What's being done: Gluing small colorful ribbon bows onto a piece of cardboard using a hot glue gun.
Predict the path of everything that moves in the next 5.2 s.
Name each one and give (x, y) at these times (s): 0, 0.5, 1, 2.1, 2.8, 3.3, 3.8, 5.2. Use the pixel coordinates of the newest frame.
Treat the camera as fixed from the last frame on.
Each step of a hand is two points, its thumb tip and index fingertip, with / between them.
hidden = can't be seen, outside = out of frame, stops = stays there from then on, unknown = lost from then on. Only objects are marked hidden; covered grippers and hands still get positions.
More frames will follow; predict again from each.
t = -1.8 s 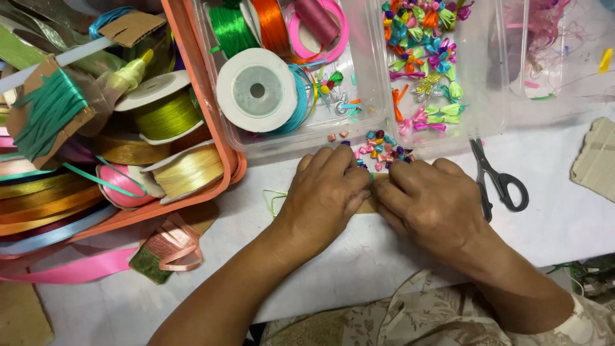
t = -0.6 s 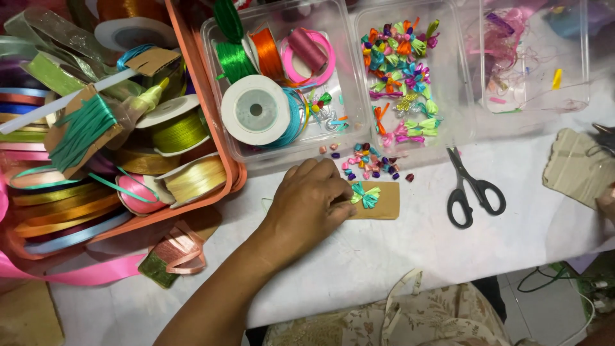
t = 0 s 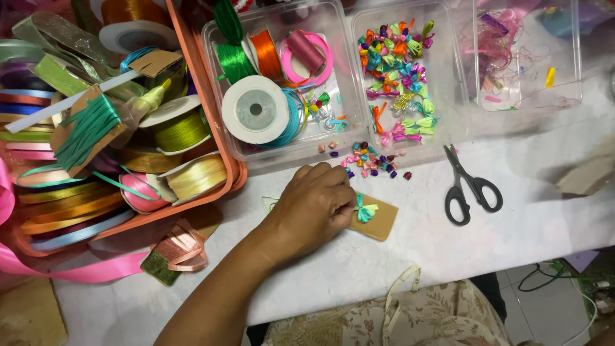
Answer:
blue hot glue gun: hidden (576, 194) (445, 209) (435, 213) (432, 211) (428, 215) (424, 217) (434, 223)

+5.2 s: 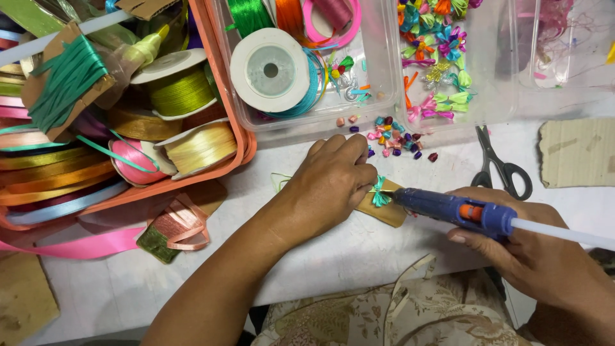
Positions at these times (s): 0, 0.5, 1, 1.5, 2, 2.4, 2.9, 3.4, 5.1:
left hand: (366, 184)/(360, 191) (369, 198)/(367, 186) (369, 198)/(367, 187) (369, 199)/(367, 186) (370, 200)/(368, 185) (369, 199)/(366, 186) (369, 199)/(368, 185) (370, 199)/(368, 186) (372, 206)/(364, 192)
right hand: (459, 239)/(455, 203) (454, 240)/(452, 196) (458, 239)/(456, 196) (457, 236)/(456, 204) (451, 237)/(448, 196) (457, 242)/(449, 205) (450, 238)/(443, 200) (449, 237)/(446, 198) unknown

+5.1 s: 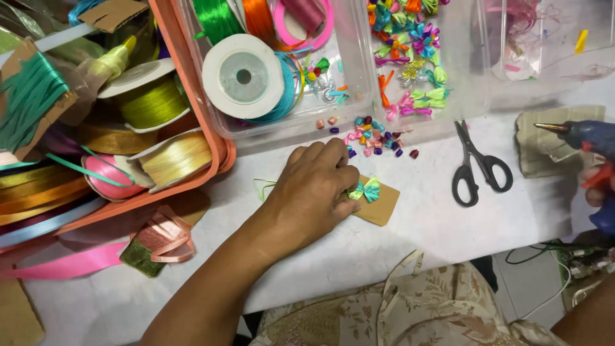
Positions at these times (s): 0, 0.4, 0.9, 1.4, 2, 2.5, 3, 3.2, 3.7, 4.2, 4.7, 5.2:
tiny dark red ribbon bud: (414, 154) (414, 154) (414, 154) (414, 154) (414, 154) (414, 154) (414, 154) (414, 154) (414, 154) (412, 154) (410, 158) (368, 194)
left hand: (355, 205)/(347, 191) (352, 200)/(344, 191) (351, 200)/(344, 191) (350, 199)/(345, 191) (350, 198)/(346, 190) (351, 198)/(343, 190) (352, 199)/(345, 191) (351, 201)/(346, 191) (349, 200)/(342, 189) (343, 194)/(345, 183) (348, 194)/(349, 182) (350, 194)/(349, 183)

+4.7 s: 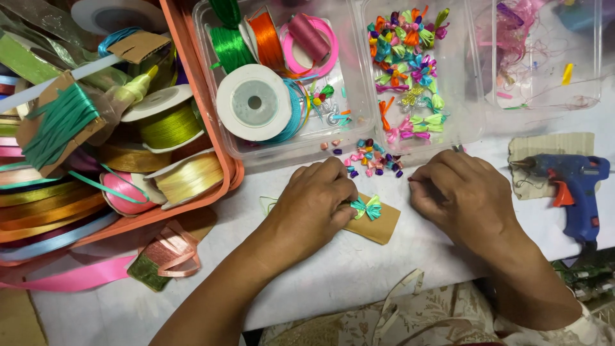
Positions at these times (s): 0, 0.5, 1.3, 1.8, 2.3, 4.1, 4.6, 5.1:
tiny dark red ribbon bud: (410, 179) (369, 212) (366, 210) hidden hidden (366, 209) stops
right hand: (414, 179)/(419, 178) (374, 213)/(378, 210) (371, 213)/(373, 208) (369, 212)/(372, 210) (368, 210)/(372, 210) (482, 162)/(490, 166) unknown

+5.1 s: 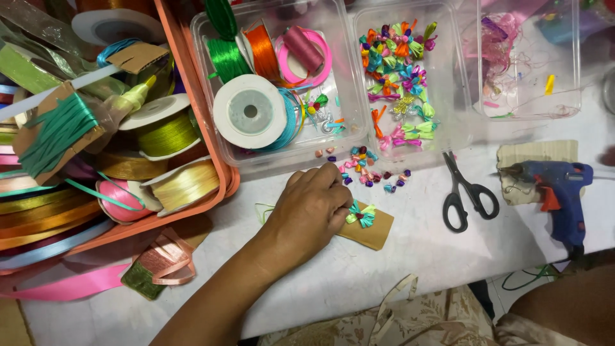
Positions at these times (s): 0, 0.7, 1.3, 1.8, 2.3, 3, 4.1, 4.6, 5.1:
tiny golden-orange ribbon bud: hidden hidden hidden hidden hidden hidden (377, 184) (374, 193) (371, 199)
left hand: (344, 210)/(344, 208) (345, 210)/(346, 205) (345, 209)/(347, 204) (345, 203)/(350, 183) (341, 192)/(343, 181) (341, 193)/(342, 183) (351, 192)/(352, 188) (364, 194)/(364, 192) (369, 196)/(367, 191)
right hand: (571, 158)/(554, 138) (399, 210)/(386, 195) (529, 179)/(517, 172) (541, 186)/(501, 175) (457, 159)/(446, 146) (385, 182)/(373, 171) (384, 182)/(387, 180) (378, 193)/(380, 190) (376, 200)/(378, 200)

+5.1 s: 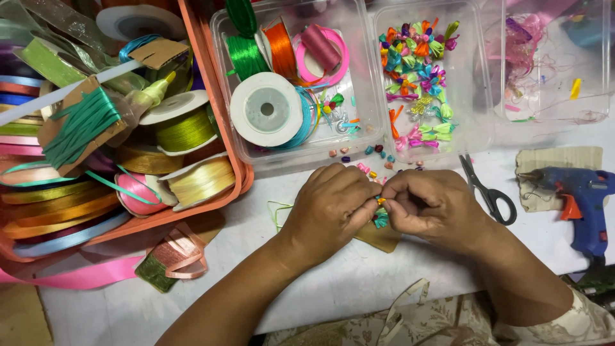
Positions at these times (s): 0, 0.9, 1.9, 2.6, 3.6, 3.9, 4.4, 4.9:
tiny golden-orange ribbon bud: (381, 201) (391, 199) hidden (375, 213) hidden hidden (373, 214) (374, 212)
left hand: (379, 198)/(377, 193) (384, 205)/(386, 195) (369, 209)/(373, 208) (363, 216)/(360, 219) (364, 213)/(358, 218) (365, 216)/(359, 219) (363, 215)/(359, 219) (353, 206)/(355, 204)
right hand: (386, 202)/(388, 202) (391, 203)/(392, 197) (399, 200)/(396, 195) (384, 216)/(381, 212) (381, 215)/(375, 213) (378, 213)/(376, 212) (387, 210)/(384, 206) (422, 174)/(424, 170)

